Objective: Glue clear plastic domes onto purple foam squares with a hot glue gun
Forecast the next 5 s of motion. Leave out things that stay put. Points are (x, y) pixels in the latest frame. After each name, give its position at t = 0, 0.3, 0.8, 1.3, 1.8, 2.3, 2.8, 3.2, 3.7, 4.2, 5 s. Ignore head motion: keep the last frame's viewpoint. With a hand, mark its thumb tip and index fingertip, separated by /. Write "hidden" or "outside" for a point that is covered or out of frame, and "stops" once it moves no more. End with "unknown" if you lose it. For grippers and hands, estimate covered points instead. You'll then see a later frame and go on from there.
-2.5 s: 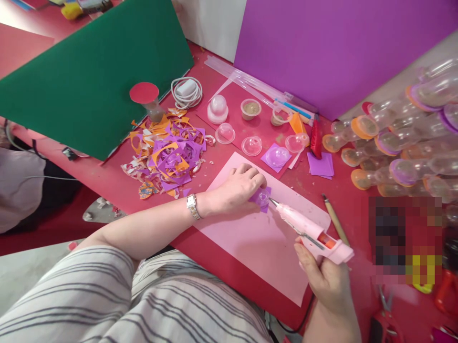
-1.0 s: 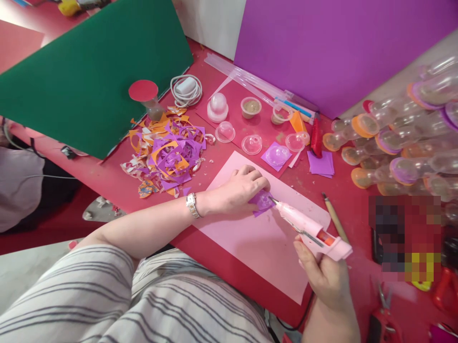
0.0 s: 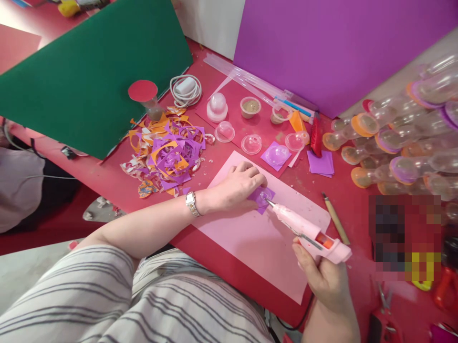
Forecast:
pink hot glue gun: (312, 235) (312, 238) (317, 238) (336, 230) (333, 232) (328, 236) (324, 234) (320, 231) (321, 228) stops
clear plastic dome: (251, 144) (251, 144) (251, 144) (251, 144) (251, 144) (251, 144) (251, 144) (251, 144) (251, 142) (275, 172) (266, 192)
left hand: (257, 205)/(262, 190) (259, 206)/(262, 192) (257, 204)/(261, 191) (246, 209)/(256, 184) (241, 204)/(259, 174) (238, 200)/(256, 174) (237, 197)/(256, 174) (240, 192)/(254, 171) (249, 145)/(254, 133) (281, 188)/(283, 154) (265, 202)/(276, 176)
right hand: (294, 244)/(293, 249) (291, 245)/(294, 251) (297, 245)/(294, 245) (331, 241)/(314, 231) (320, 238)/(318, 237) (314, 242)/(314, 254) (320, 250)/(314, 240) (325, 257)/(327, 247) (317, 258)/(310, 245) (296, 239)/(292, 220) (262, 201)/(291, 176)

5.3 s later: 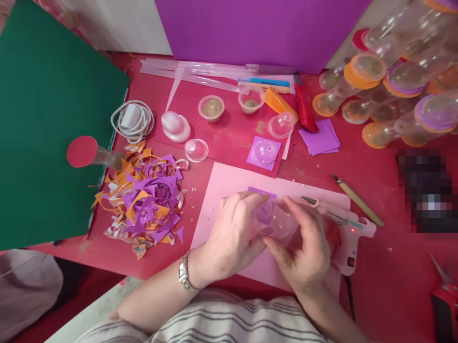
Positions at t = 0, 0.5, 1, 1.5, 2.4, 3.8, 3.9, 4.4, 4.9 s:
left hand: (270, 229)/(271, 200) (267, 226)/(268, 198) (267, 226)/(268, 197) (263, 225)/(266, 196) (260, 225)/(267, 198) (264, 223)/(266, 199) (264, 223)/(266, 198) (261, 222)/(266, 198) (258, 222)/(264, 198)
right hand: (264, 234)/(283, 195) (263, 230)/(281, 193) (262, 229)/(279, 194) (259, 229)/(277, 194) (261, 225)/(275, 195) stops

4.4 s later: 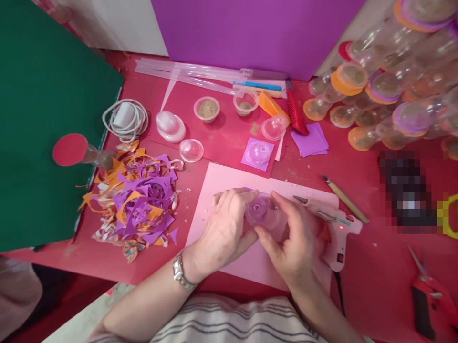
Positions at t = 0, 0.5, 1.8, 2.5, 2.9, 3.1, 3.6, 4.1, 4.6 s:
purple foam square with clear piece: (258, 206) (258, 206) (258, 206) (258, 206) (258, 206) (253, 209) (259, 215) stops
clear plastic dome: (258, 209) (260, 211) (260, 212) (260, 210) (259, 214) (255, 217) (259, 221) (259, 221) (256, 224)
left hand: (256, 221)/(260, 197) (253, 221)/(259, 197) (250, 221)/(258, 193) (252, 221)/(258, 193) (259, 222)/(257, 195) (262, 228)/(253, 192) (257, 231)/(261, 205) (257, 227)/(260, 205) (268, 239)/(260, 194)
right hand: (257, 223)/(270, 193) (256, 225)/(272, 194) (254, 224)/(269, 195) (254, 223)/(269, 192) (253, 231)/(274, 194) (256, 244)/(282, 196) (253, 231)/(263, 206) (252, 231)/(263, 204) (250, 245)/(273, 198)

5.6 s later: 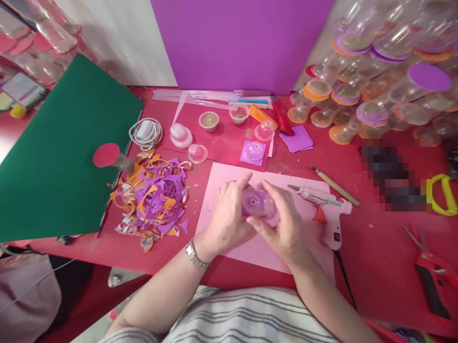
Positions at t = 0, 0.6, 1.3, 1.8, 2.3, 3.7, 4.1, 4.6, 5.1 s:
purple foam square with clear piece: (254, 203) (253, 202) (253, 202) (253, 203) (253, 203) (228, 148) stops
clear plastic dome: (253, 201) (252, 200) (253, 200) (252, 201) (252, 201) (222, 133) stops
purple foam square with clear piece: (253, 152) (253, 152) (253, 152) (253, 152) (253, 152) (253, 152) (253, 152) (263, 154) (256, 206)
left hand: (258, 211)/(251, 173) (250, 212)/(247, 167) (253, 211)/(248, 170) (249, 209)/(247, 171) (251, 211)/(248, 170) (223, 145)/(216, 115) (249, 146)/(258, 125) (253, 161)/(257, 152) (247, 203)/(245, 179)
right hand: (247, 215)/(261, 180) (249, 209)/(258, 181) (244, 214)/(259, 179) (247, 210)/(255, 182) (247, 211)/(257, 180) (277, 208)/(279, 190) (285, 213)/(289, 194) (288, 214)/(293, 200) (281, 218)/(287, 204)

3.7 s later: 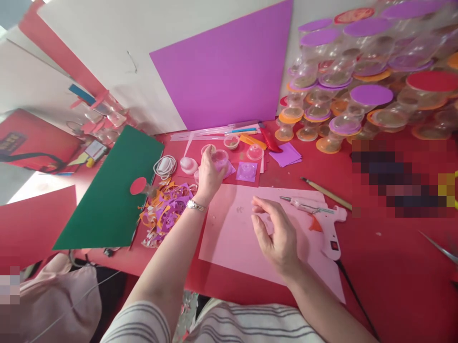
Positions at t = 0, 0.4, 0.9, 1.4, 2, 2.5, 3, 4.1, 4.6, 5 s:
pink hot glue gun: (323, 215) (323, 215) (323, 215) (323, 215) (323, 215) (323, 215) (323, 215) (323, 215) (328, 213) (334, 215)
purple foam square with clear piece: (247, 171) (247, 171) (250, 172) (243, 216) stops
clear plastic dome: (198, 174) (198, 174) (198, 174) (198, 174) (198, 174) (199, 177) (202, 188) (238, 240) (254, 242) (253, 238)
left hand: (222, 169)/(213, 147) (237, 168)/(242, 151) (245, 179)/(248, 171) (243, 216)/(240, 195) (196, 181)/(197, 171) (194, 181)/(196, 175) (200, 196)/(195, 183) (243, 241)/(241, 226) (259, 248)/(255, 228) (260, 248)/(258, 227)
right hand: (258, 216)/(252, 201) (261, 219)/(254, 203) (264, 220)/(256, 207) (264, 226)/(259, 212) (261, 223)/(252, 213) (257, 223)/(247, 213) (256, 226)/(243, 219) (321, 236)/(337, 232) (330, 233)/(338, 231) (338, 233)/(339, 232)

